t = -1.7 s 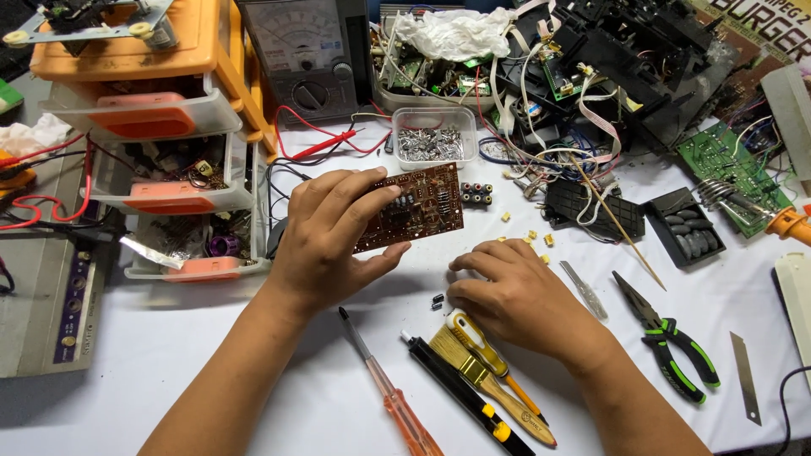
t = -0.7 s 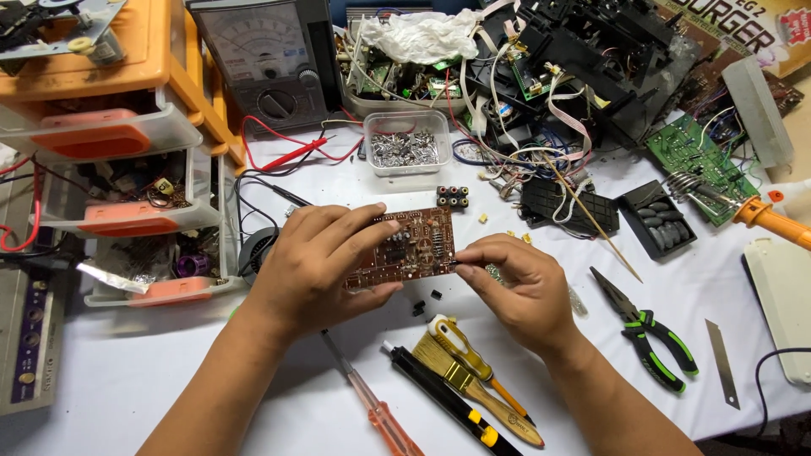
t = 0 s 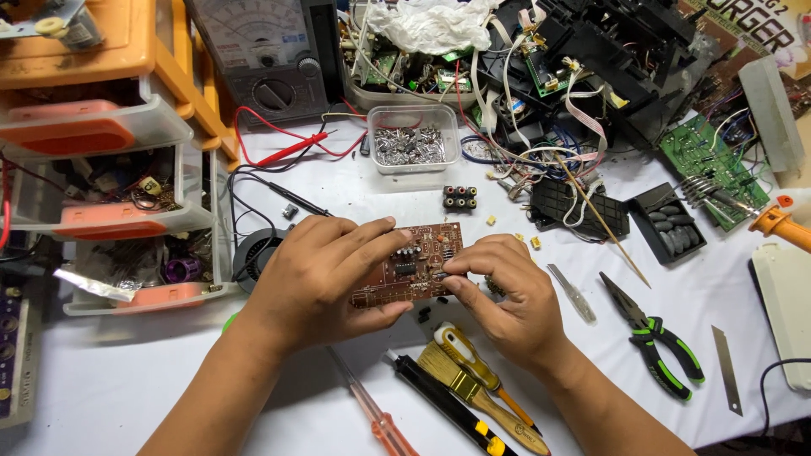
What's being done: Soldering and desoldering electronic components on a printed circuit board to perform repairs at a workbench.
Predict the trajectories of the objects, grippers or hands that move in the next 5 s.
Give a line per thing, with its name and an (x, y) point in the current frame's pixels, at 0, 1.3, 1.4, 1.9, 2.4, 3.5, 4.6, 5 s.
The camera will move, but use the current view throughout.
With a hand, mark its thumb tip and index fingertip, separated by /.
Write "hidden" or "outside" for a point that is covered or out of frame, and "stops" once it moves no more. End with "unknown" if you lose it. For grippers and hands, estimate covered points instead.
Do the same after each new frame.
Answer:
large brown circuit board: (403, 265) (402, 258) (401, 258) (400, 257) (397, 258) (398, 255) (403, 286) (402, 288)
left hand: (406, 297)/(411, 232) (408, 290)/(397, 246) (407, 291)/(395, 247) (407, 289)/(396, 247) (407, 288)/(389, 245) (402, 293)/(366, 228) (402, 322)/(380, 262) (402, 323)/(380, 265)
right hand: (448, 279)/(443, 269) (436, 275)/(432, 273) (435, 276)/(431, 275) (438, 275)/(430, 277) (431, 277)/(425, 278) (433, 299)/(445, 254) (439, 318)/(425, 287) (439, 317)/(425, 291)

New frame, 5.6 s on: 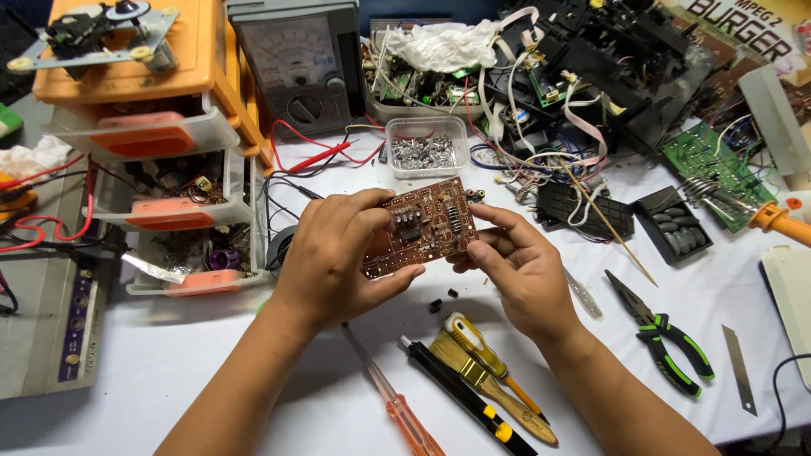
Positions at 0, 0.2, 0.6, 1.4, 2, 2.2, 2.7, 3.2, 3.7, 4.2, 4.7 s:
large brown circuit board: (416, 229) (424, 223) (433, 231) (383, 192) (370, 187) (366, 185) (366, 183) (367, 183) (365, 184) (367, 187) (390, 206)
black desoldering pump: (469, 399) (469, 399) (469, 399) (469, 399) (469, 399) (469, 399) (469, 399) (469, 399) (457, 421) (444, 408) (444, 408)
left hand: (419, 270)/(391, 219) (426, 272)/(406, 199) (430, 239)/(435, 187) (386, 200)/(378, 160) (374, 198)/(363, 157) (369, 194)/(357, 156) (369, 194)/(357, 157) (370, 196)/(359, 157) (367, 194)/(358, 156) (370, 198)/(359, 157) (393, 218)/(388, 175)
right hand: (473, 249)/(471, 209) (481, 228)/(476, 195) (487, 185)/(471, 160) (441, 315)/(448, 313) (528, 221)/(516, 216) (573, 199)/(555, 191) (469, 335)/(465, 315) (453, 363)/(453, 354) (453, 387)/(469, 396) (470, 309)/(471, 302) (449, 220)/(445, 198)

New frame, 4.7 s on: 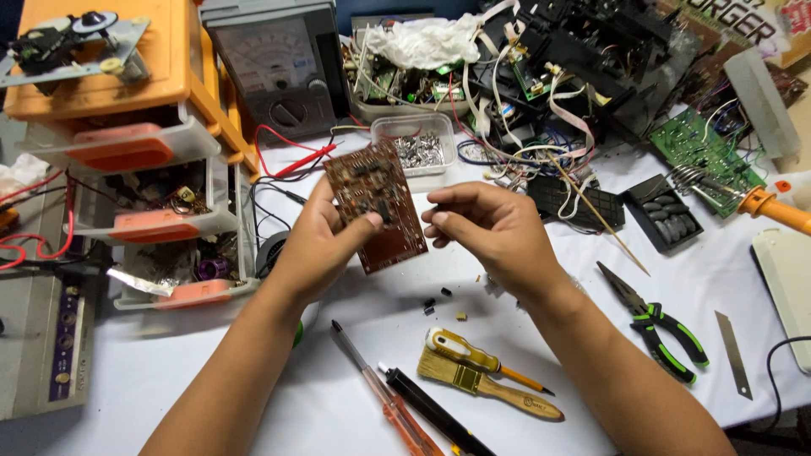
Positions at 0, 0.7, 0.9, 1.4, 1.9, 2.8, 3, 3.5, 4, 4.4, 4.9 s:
large brown circuit board: (376, 206) (405, 230) (407, 232) (410, 236) (412, 237) (417, 240) stops
left hand: (380, 218)/(374, 176) (409, 261)/(407, 184) (410, 262)/(410, 191) (406, 250)/(416, 212) (410, 250)/(421, 217) (417, 266)/(430, 241) (418, 272)/(433, 245) (414, 276)/(429, 253) (415, 280)/(428, 256) (415, 280)/(426, 259) (415, 283)/(433, 256)
right hand: (437, 218)/(431, 196) (453, 241)/(450, 221) (453, 242)/(450, 225) (456, 234)/(445, 222) (458, 234)/(452, 225) (454, 231)/(448, 223) stops

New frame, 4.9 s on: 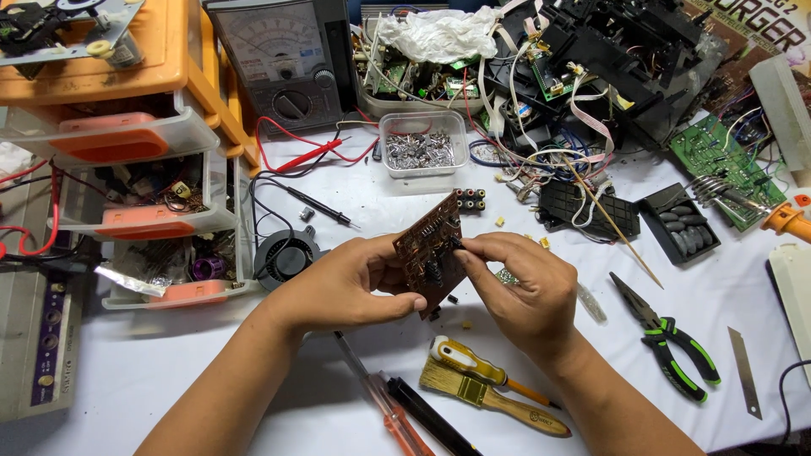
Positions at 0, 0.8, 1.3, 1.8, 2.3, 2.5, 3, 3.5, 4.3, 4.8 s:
large brown circuit board: (431, 255) (432, 251) (435, 255) (437, 254) (437, 255) (438, 256) (438, 257) (415, 227) (351, 167) (349, 165)
small green and brown circuit board: (508, 276) (508, 276) (508, 276) (508, 276) (508, 276) (508, 276) (508, 276) (508, 276) (508, 276) (536, 252)
left hand: (424, 296)/(443, 267) (426, 294)/(449, 250) (427, 300)/(451, 230) (430, 304)/(452, 229) (429, 305)/(452, 231) (429, 307)/(452, 233) (427, 307)/(450, 233) (409, 260)/(419, 225) (350, 201)/(325, 160) (349, 201)/(324, 158)
right hand: (465, 248)/(463, 240) (465, 248)/(467, 239) (467, 249)/(467, 243) (465, 248)/(467, 241) (465, 251)/(467, 243) (464, 252)/(465, 245) (463, 252)/(463, 244) (485, 241)/(489, 227) (537, 277)/(534, 247) (552, 251)/(534, 251)

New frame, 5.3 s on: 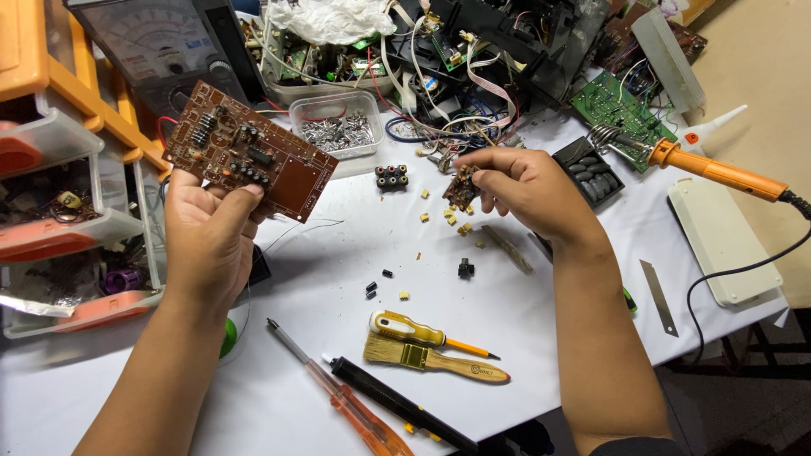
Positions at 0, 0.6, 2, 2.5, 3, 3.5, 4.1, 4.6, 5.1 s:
large brown circuit board: (250, 152) (242, 150) (243, 145) (323, 196) (341, 221) stops
small green and brown circuit board: (463, 190) (422, 199) (396, 200) stops
small dark capacitor: (371, 295) (371, 295) hidden (389, 209) (382, 210) stops
left hand: (258, 187)/(224, 149) (254, 181)/(217, 147) (253, 178)/(219, 146) (320, 229)/(317, 189) (343, 258)/(347, 187) (340, 263)/(342, 176) (339, 269)/(344, 181) stops
right hand: (481, 176)/(456, 168) (439, 208)/(423, 184) (376, 298)/(369, 291) (395, 216)/(388, 200) (387, 216)/(388, 201) (386, 220)/(390, 196) (382, 217)/(384, 193) (379, 215)/(377, 207) (381, 217)/(390, 202)

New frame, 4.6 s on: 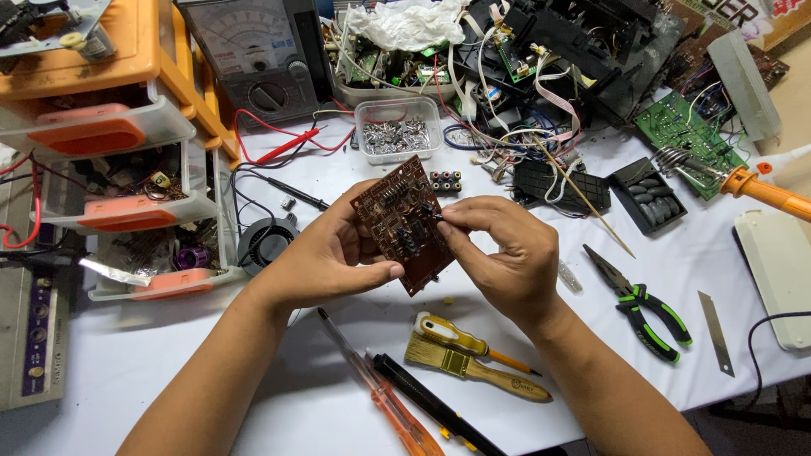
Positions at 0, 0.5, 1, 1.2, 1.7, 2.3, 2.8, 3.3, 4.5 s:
left hand: (400, 269)/(408, 181) (403, 272)/(412, 182) (403, 276)/(412, 190) (406, 277)/(415, 191) (409, 284)/(421, 199) (402, 266)/(414, 185) (403, 266)/(420, 195) stops
right hand: (443, 220)/(444, 212) (445, 223)/(456, 209) (444, 225)/(460, 214) (442, 226)/(458, 215) (437, 229)/(456, 218) (442, 232)/(439, 195) (439, 237)/(427, 219) (442, 234)/(429, 213) (445, 227)/(433, 203)

